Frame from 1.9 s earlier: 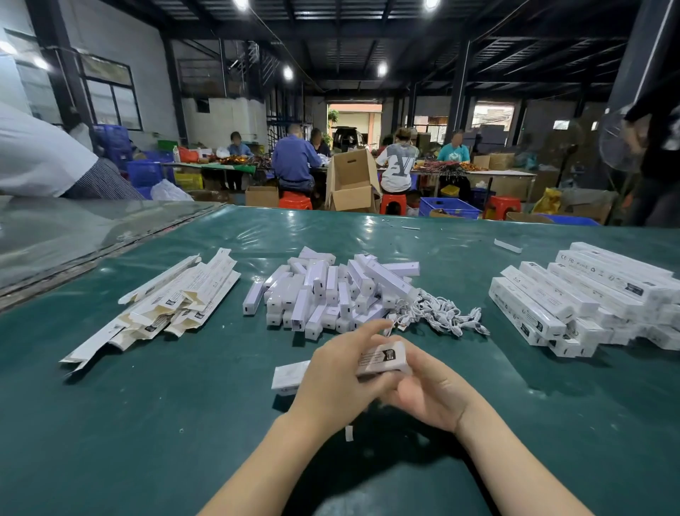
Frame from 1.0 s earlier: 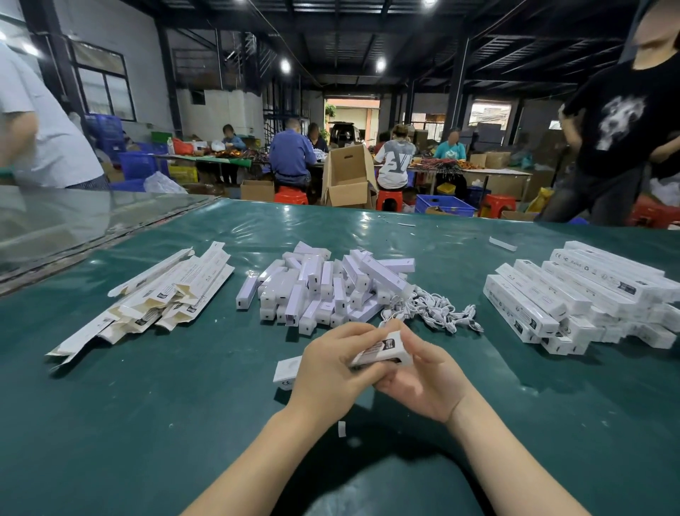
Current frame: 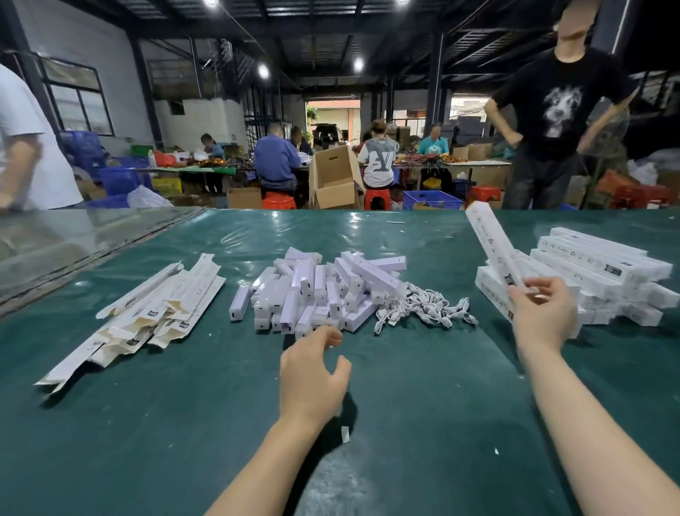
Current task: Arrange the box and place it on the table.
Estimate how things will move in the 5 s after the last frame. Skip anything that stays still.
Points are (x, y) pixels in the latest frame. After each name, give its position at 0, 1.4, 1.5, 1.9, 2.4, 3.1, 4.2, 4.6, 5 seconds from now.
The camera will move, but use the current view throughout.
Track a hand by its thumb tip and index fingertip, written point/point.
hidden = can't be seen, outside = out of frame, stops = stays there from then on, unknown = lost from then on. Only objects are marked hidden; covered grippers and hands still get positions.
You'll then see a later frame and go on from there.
long white product box: (497, 250) (516, 283) stops
long white product box: (195, 310) (203, 303) (204, 303) (212, 307) (221, 324) (428, 325) (428, 326) (428, 328) (425, 334)
left hand: (341, 357)/(343, 341) (214, 334)/(196, 323) (214, 335)/(196, 331) (216, 334)/(200, 317) (239, 344)/(203, 339) (350, 364)/(371, 359) (361, 360)/(359, 358) (365, 361)/(363, 358) (357, 360)/(347, 335)
right hand: (510, 286)/(519, 281) (394, 354)/(390, 356) (393, 354)/(389, 356) (394, 354)/(390, 356) (393, 355)/(389, 357) (396, 320)/(382, 332) (391, 333)/(374, 334) (394, 332)/(378, 332) (383, 349)/(370, 333)

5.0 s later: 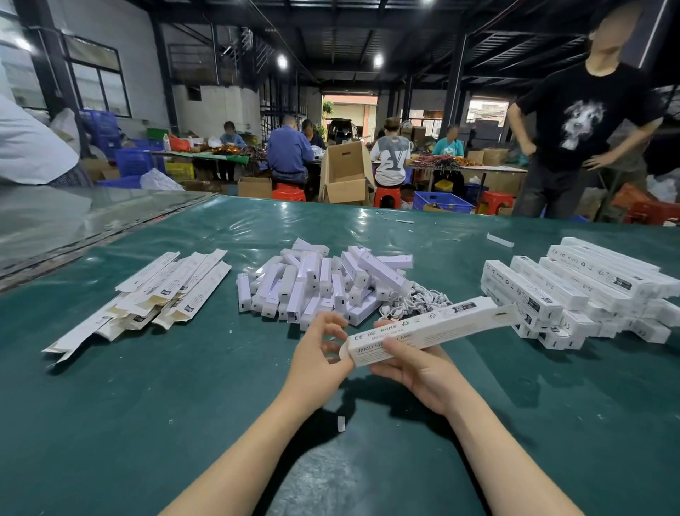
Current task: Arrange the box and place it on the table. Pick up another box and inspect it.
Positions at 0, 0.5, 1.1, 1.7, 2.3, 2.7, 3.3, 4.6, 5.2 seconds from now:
long white product box: (427, 330) (434, 328) (441, 337) (462, 335) (371, 324) (388, 305) (381, 311) (365, 331) (360, 340)
left hand: (357, 353)/(349, 327) (364, 351)/(359, 350) (354, 329)/(359, 326) (395, 381)/(393, 308) (322, 349)/(317, 317) (310, 318)/(294, 289) (295, 322)/(296, 319) (298, 307)/(294, 300) (301, 306)/(296, 309)
right hand: (384, 344)/(372, 328) (404, 342)/(374, 323) (389, 336)/(375, 314) (412, 322)/(403, 304) (404, 352)/(410, 344) (390, 335)/(413, 345) (388, 328)/(402, 328) (378, 337)/(392, 344) (371, 344)/(384, 349)

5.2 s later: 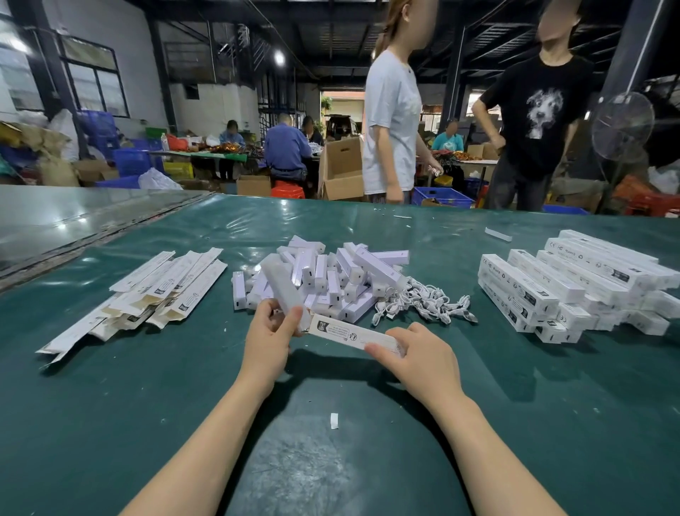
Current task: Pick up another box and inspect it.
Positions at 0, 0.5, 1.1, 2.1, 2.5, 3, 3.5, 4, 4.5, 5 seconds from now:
long white product box: (356, 336) (356, 336) (361, 329) (360, 325) (302, 327) (294, 375) (293, 368) stops
white LED light bar: (285, 290) (283, 292) (283, 301) (311, 302) hidden hidden hidden hidden hidden hidden
coiled white USB cable: hidden hidden hidden hidden hidden (384, 312) (373, 333) (385, 347) (380, 355) (376, 361)
left hand: (296, 302)/(291, 306) (295, 304)/(293, 310) (306, 312)/(270, 295) (317, 310)/(322, 311) (269, 298)/(248, 293) (351, 365)/(341, 347) (330, 359)/(370, 350) (330, 357)/(370, 354) (328, 359)/(368, 354) (335, 362)/(371, 355)
right hand: (367, 340)/(380, 345) (365, 340)/(379, 344) (373, 333)/(383, 337) (373, 333)/(378, 340) (368, 338)/(356, 331) (375, 335)/(375, 309) (383, 332)/(372, 330) (381, 347)/(383, 353) (373, 348)/(377, 355) (370, 357)/(372, 359)

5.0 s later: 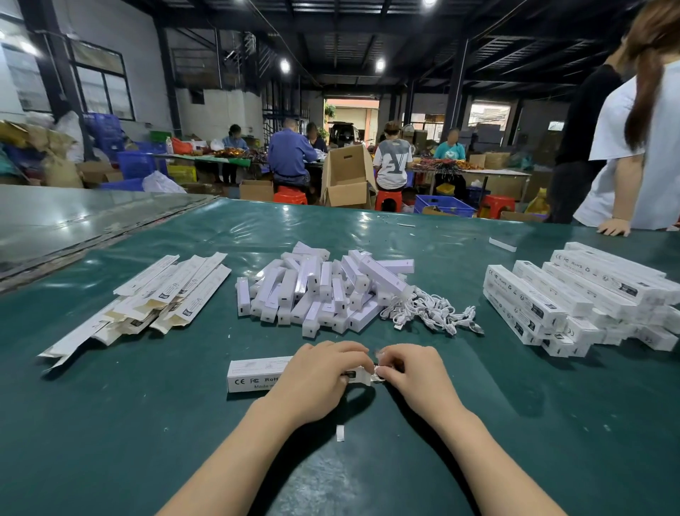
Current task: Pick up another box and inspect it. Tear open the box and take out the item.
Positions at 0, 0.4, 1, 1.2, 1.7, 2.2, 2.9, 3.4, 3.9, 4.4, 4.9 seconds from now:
coiled white USB cable: (381, 371) (382, 369) (380, 353) (378, 366) (376, 371) (372, 367) (367, 364) hidden hidden hidden hidden
left hand: (339, 371)/(376, 365) (340, 375)/(369, 359) (339, 373)/(368, 363) (339, 373)/(368, 362) (348, 371)/(365, 335) (352, 372)/(370, 334) (351, 374)/(370, 340) (349, 374)/(367, 342) (350, 373)/(367, 339) (351, 374)/(367, 344) (350, 373)/(367, 346)
right hand: (375, 367)/(377, 370) (376, 371)/(375, 360) (373, 354)/(381, 342) (372, 371)/(366, 362) (381, 382)/(359, 366) (380, 381)/(374, 378) (376, 383)/(372, 363) (370, 376)/(361, 370) (372, 381)/(364, 356) (370, 373)/(360, 353) (367, 369)/(359, 367)

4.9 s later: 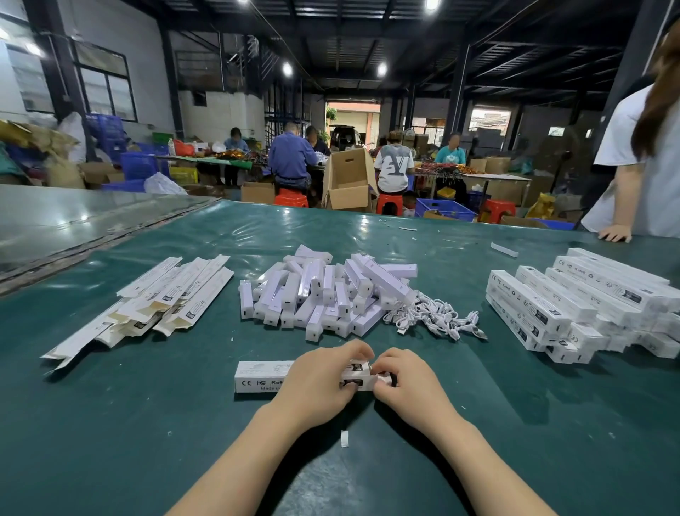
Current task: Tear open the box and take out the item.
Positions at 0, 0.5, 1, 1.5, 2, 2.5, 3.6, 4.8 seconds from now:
long white product box: (304, 377) (308, 376) (308, 360) (307, 361) (308, 361) (310, 358) (499, 272) (570, 282)
left hand: (354, 377)/(372, 350) (359, 382)/(379, 358) (356, 369)/(372, 332) (354, 367)/(368, 328) (355, 366)/(367, 326) (360, 358)/(362, 321) (348, 354)/(342, 310) (231, 320)/(209, 294)
right hand: (371, 373)/(363, 371) (373, 374)/(377, 378) (373, 353)/(372, 338) (376, 352)/(378, 357) (368, 347)/(376, 359) (365, 340)/(367, 335) (514, 298)/(530, 293) (386, 363)/(374, 364)

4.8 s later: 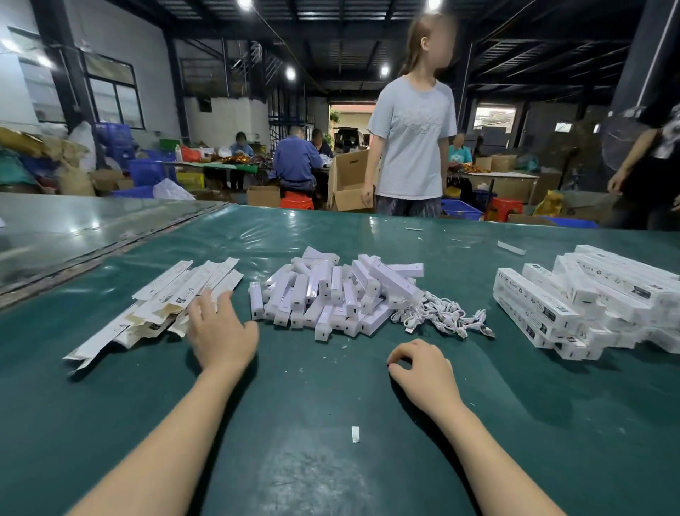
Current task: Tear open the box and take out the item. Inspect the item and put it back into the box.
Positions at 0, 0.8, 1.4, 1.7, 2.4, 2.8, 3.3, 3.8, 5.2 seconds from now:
long white product box: (214, 297) (328, 277) (454, 336) (452, 324) (453, 341) (450, 342) (458, 348) (405, 306) (387, 333)
left hand: (243, 321)/(221, 296) (295, 313)/(300, 320) (396, 377)/(396, 367) (377, 357)/(368, 347) (363, 338)/(358, 337) (361, 332)/(361, 334) (376, 337)/(384, 323) (344, 345)/(340, 320) (274, 308)/(287, 315)
right hand: (394, 362)/(383, 363) (360, 338)/(371, 323) (416, 325)/(406, 323) (396, 331)/(384, 329) (379, 353)/(364, 327) (382, 353)/(367, 326) (390, 343)/(378, 321) (414, 351)/(416, 341) (410, 331)/(420, 355)

